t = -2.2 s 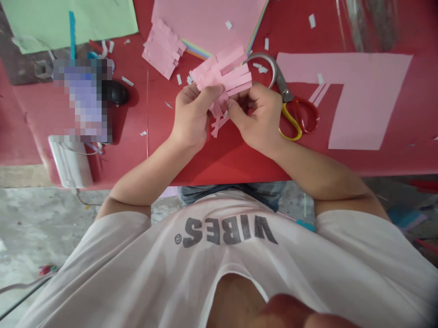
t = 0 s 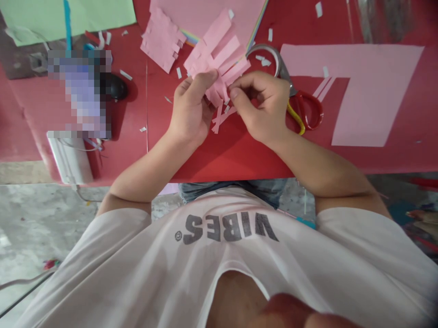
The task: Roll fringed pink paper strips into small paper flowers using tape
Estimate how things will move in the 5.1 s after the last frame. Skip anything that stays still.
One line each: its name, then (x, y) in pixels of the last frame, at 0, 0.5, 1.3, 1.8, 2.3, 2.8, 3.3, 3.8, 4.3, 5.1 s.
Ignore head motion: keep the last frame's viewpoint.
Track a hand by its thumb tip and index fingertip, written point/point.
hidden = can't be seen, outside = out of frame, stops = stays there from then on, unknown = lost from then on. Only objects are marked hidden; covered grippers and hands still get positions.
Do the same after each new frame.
fringed pink woven paper piece: (218, 59) (222, 62) (222, 63) (219, 62) (220, 62) (221, 63) (220, 62) (220, 62) (220, 61) (227, 68)
left hand: (218, 70)/(215, 87) (220, 73)/(221, 88) (220, 67)/(219, 89) (216, 56)/(217, 96) (220, 68)/(214, 94) (221, 74)/(216, 95) (221, 69)/(217, 97) (220, 68)/(216, 96) (219, 72)/(217, 93) (222, 76)/(224, 94)
right hand: (234, 90)/(230, 97) (237, 80)/(236, 90) (228, 96)/(232, 100) (227, 97)/(233, 105) (224, 98)/(231, 104) (226, 95)/(234, 104) (227, 94)/(229, 99) (227, 95)/(229, 95) (224, 95)/(231, 96) (230, 94)/(237, 106)

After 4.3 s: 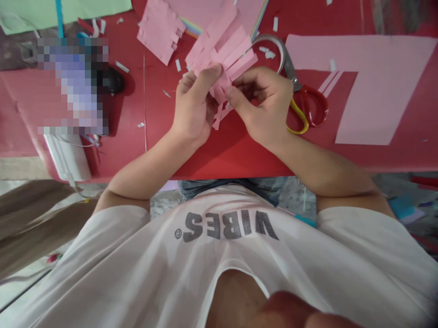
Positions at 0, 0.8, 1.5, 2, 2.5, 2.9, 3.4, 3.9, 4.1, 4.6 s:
fringed pink woven paper piece: (221, 51) (228, 59) (224, 60) (224, 65) (200, 36) (235, 100) (252, 130) stops
white tape roll: (269, 56) (269, 56) (269, 56) (269, 56) (269, 56) (262, 57) (265, 32) (276, 35) stops
left hand: (220, 64)/(218, 86) (223, 68)/(225, 87) (221, 69)/(223, 82) (219, 69)/(219, 62) (194, 45)/(189, 22) (228, 100)/(235, 71) (243, 94)/(246, 68) (222, 113)/(225, 96) (219, 112)/(220, 104) (244, 114)/(237, 79)
right hand: (226, 88)/(232, 90) (231, 87)/(238, 101) (228, 85)/(230, 90) (230, 86)/(235, 95) (238, 104)/(237, 90) (259, 85)/(260, 80) (265, 61)/(263, 57) (256, 65)/(260, 45) (248, 74)/(253, 61) (232, 103)/(235, 105)

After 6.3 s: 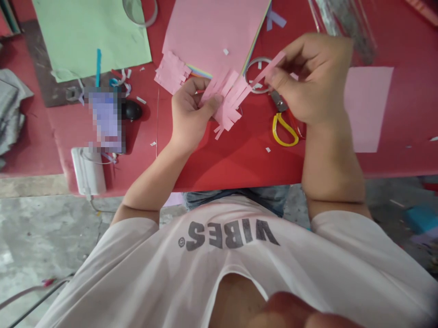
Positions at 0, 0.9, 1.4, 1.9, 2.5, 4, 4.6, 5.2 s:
fringed pink woven paper piece: (227, 97) (228, 100) (229, 99) (230, 98) (228, 98) (229, 103) (227, 104) (226, 107)
narrow pink paper strip: hidden (249, 101) (244, 105) (244, 104) (243, 104) (236, 103) hidden hidden
left hand: (220, 96)/(216, 90) (224, 105)/(219, 94) (227, 106)/(218, 92) (226, 105)/(220, 93) (228, 105)/(221, 92) (225, 97)/(223, 107) (222, 94)/(220, 110) (226, 97)/(224, 106)

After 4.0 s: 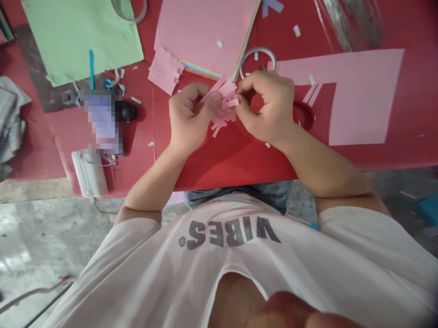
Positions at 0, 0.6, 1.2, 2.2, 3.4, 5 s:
fringed pink woven paper piece: (222, 98) (221, 100) (221, 103) (220, 105) (221, 105) (216, 85)
left hand: (218, 92)/(217, 103) (215, 90)/(215, 106) (219, 92)/(219, 102) (223, 95)/(221, 100) (225, 101)/(228, 92) (205, 89)/(200, 67)
right hand: (232, 102)/(238, 101) (232, 105)/(235, 104) (230, 108)/(231, 107) (228, 108)/(232, 109) (227, 99)/(232, 100) unknown

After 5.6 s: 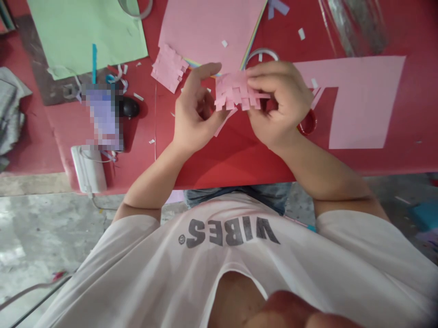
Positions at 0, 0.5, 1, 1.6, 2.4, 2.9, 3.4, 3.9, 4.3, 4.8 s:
fringed pink woven paper piece: (237, 91) (236, 102) (234, 102) (231, 101) (231, 96) (229, 96) (230, 96) stops
narrow pink paper strip: (246, 100) (245, 112) (238, 116) (236, 117) (247, 109) (242, 112) (243, 105) (235, 109) (238, 108) (237, 106)
left hand: (230, 112)/(218, 68) (220, 132)/(222, 92) (218, 142)/(225, 97) (225, 151)/(229, 88) (227, 140)/(230, 83) (228, 132)/(229, 85) (227, 130)/(232, 88) (223, 127)/(225, 91) (227, 131)/(230, 91) (229, 131)/(233, 91)
right hand: (248, 95)/(246, 86) (249, 120)/(244, 93) (246, 129)/(243, 100) (251, 135)/(245, 99) (251, 122)/(240, 98) (241, 120)/(240, 98) (248, 124)/(259, 81) (239, 117)/(244, 93) (234, 116)/(236, 94) (240, 118)/(239, 95)

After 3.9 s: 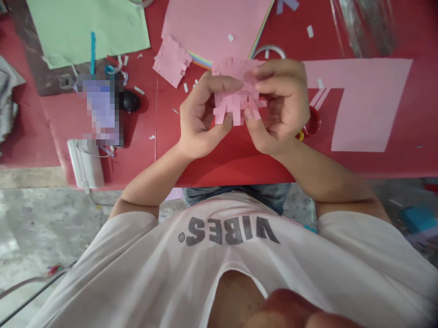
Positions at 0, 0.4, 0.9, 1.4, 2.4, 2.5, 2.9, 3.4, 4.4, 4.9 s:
fringed pink woven paper piece: (236, 90) (238, 90) (240, 92) (242, 93) (244, 91) (244, 91) (245, 90) (247, 87) (242, 81) (241, 81)
left hand: (228, 124)/(232, 87) (232, 129)/(237, 87) (234, 129)/(241, 87) (226, 132)/(243, 86) (232, 127)/(243, 87) (231, 125)/(244, 88) (231, 125)/(244, 86) (231, 123)/(238, 82) (224, 121)/(228, 81) (224, 120)/(231, 82)
right hand: (245, 115)/(251, 90) (239, 113)/(242, 91) (245, 116)/(246, 92) (251, 119)/(249, 92) (240, 112)/(247, 96) stops

